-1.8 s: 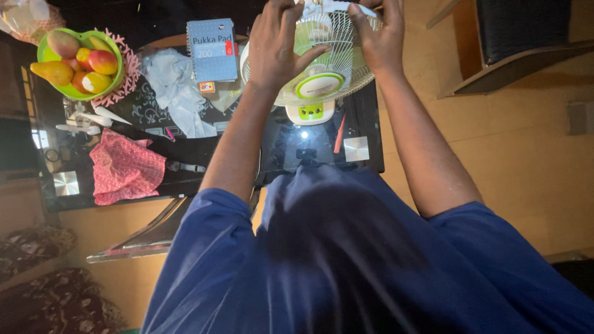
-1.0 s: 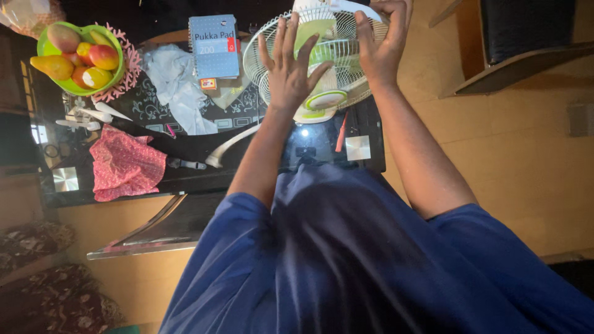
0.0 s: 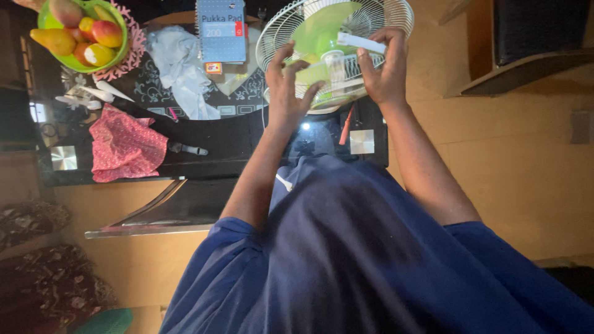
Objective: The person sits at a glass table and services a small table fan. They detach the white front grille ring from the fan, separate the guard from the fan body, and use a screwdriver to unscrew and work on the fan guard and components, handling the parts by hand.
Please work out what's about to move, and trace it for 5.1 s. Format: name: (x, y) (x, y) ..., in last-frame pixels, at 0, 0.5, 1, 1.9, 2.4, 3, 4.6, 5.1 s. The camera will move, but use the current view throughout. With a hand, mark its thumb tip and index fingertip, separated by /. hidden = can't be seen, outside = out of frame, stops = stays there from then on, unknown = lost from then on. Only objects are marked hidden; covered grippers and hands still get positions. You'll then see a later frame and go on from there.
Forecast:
white wire front fan grille with green-rimmed hub: (329, 83) (334, 81) (338, 79) (349, 80) (347, 81) (345, 83) (333, 102) (326, 92)
white plastic fan guard ring: (362, 43) (389, 42) (402, 41) (335, 162) (337, 168) (333, 169) (341, 166) (337, 151)
left hand: (322, 83)/(305, 63) (253, 154)/(264, 116) (265, 89)/(267, 79) (262, 27)/(279, 41) (257, 33)/(270, 33) (252, 36)/(265, 45) (249, 49)/(275, 53) (258, 37)/(260, 41)
right hand: (360, 51)/(376, 41) (385, 39)/(405, 36) (400, 29)/(419, 33) (445, 16)/(420, 21) (439, 24)/(415, 37) (434, 21)/(411, 36) outside unknown

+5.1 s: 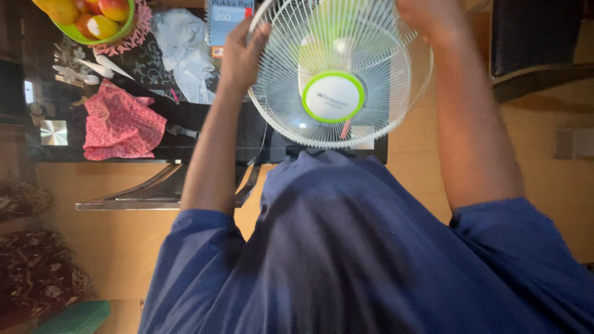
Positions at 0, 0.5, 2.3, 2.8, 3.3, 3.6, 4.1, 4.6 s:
white wire front fan grille with green-rimmed hub: (332, 83) (323, 78) (297, 37) (313, 43) (313, 48) (316, 57) (319, 68) (320, 76)
white plastic fan guard ring: (339, 144) (320, 137) (378, 94) (386, 101) (373, 112) (372, 109) outside outside
left hand: (269, 21)/(270, 27) (239, 10)/(258, 27) (204, 9)/(236, 1) (219, 7)/(253, 13) (216, 12)/(244, 20) (219, 19)/(233, 43) (232, 28)/(239, 49) (262, 15)/(253, 7)

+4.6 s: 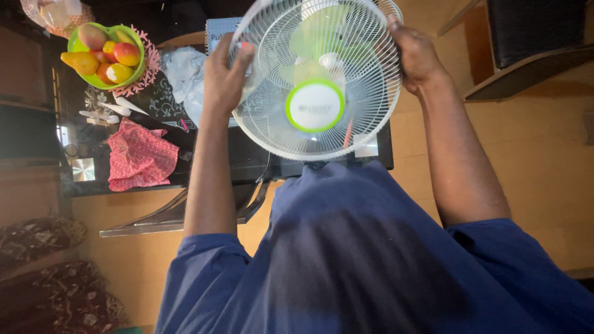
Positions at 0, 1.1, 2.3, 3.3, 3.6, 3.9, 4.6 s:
white wire front fan grille with green-rimmed hub: (316, 91) (318, 114) (323, 128) (297, 133) (281, 132) stops
white plastic fan guard ring: (246, 23) (303, 81) (322, 96) (300, 107) (284, 106) stops
left hand: (253, 44)/(245, 37) (287, 89)/(278, 83) (323, 110)/(305, 88) (289, 108)/(278, 107) (265, 114)/(254, 118) (263, 120)/(252, 120) (261, 124)/(249, 126)
right hand: (392, 20)/(377, 34) (333, 84)/(333, 86) (342, 94)/(331, 93) (319, 97)/(308, 88) (361, 95)/(363, 94) (354, 128)/(360, 120) (349, 116)/(357, 116)

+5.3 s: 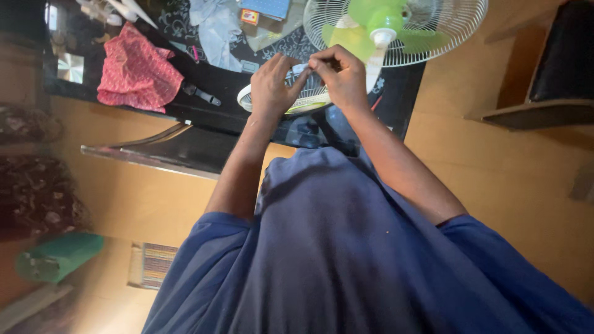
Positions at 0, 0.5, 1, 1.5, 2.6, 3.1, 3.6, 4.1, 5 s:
white plastic fan guard ring: (300, 69) (297, 67) (303, 62) (304, 57) (300, 57) (298, 52) (303, 48) stops
left hand: (309, 72)/(297, 64) (308, 71)/(298, 63) (311, 68)/(305, 56) (311, 62)/(302, 51) (306, 64)/(295, 38) (298, 57)/(294, 46) stops
right hand: (314, 63)/(315, 61) (307, 64)/(310, 61) (313, 62)/(312, 55) (314, 52)/(315, 45) (309, 53)/(310, 50) (312, 50)/(314, 44) (313, 54)/(318, 49) (312, 51)/(313, 45) (313, 53)/(317, 47)

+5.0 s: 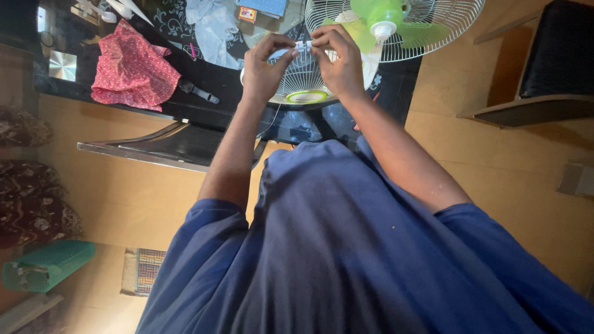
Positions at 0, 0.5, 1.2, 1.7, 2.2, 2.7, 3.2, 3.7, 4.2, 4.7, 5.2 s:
white plastic fan guard ring: (301, 46) (298, 48) (286, 50) (297, 50) (294, 49) (300, 55) (295, 54) (291, 55) (296, 55) (299, 56) (297, 49)
left hand: (297, 54)/(292, 44) (295, 55)/(288, 43) (278, 56)/(275, 47) (289, 59)/(289, 35) (286, 58)/(284, 44) (293, 63)/(296, 44) (286, 62)/(292, 39) (281, 64)/(273, 53) (289, 63)/(287, 54) (292, 67)/(290, 54) (296, 61)/(290, 47)
right hand: (312, 51)/(316, 44) (310, 51)/(313, 44) (298, 58)/(297, 50) (304, 54)/(306, 38) (302, 52)/(299, 41) (305, 58)/(304, 48) (304, 59)/(301, 51) (304, 55)/(305, 45) (310, 58)/(307, 49) (309, 64)/(309, 52) (307, 55)/(309, 47)

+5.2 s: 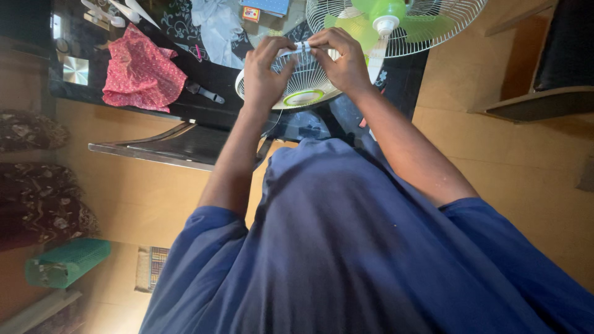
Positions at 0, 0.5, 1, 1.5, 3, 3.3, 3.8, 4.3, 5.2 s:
white plastic fan guard ring: (300, 47) (289, 46) (292, 48) (291, 46) (312, 61) (306, 60) (315, 66) (295, 64) (303, 61)
red screwdriver: (363, 122) (363, 122) (363, 122) (363, 122) (374, 108) (375, 111) (345, 85) (333, 68) (348, 59)
left hand: (299, 59)/(293, 46) (286, 65)/(279, 46) (285, 66)/(282, 48) (286, 65)/(283, 47) (278, 85)/(293, 62) (273, 85)/(286, 62) (287, 84)/(302, 65) (285, 82)/(285, 59) (293, 78)/(294, 58)
right hand: (311, 53)/(312, 44) (300, 51)/(299, 42) (301, 53)/(301, 42) (301, 51)/(301, 41) (350, 122)/(359, 109) (370, 118)/(378, 117) (355, 92)/(352, 81) (352, 74)/(349, 66) (385, 46)/(386, 44)

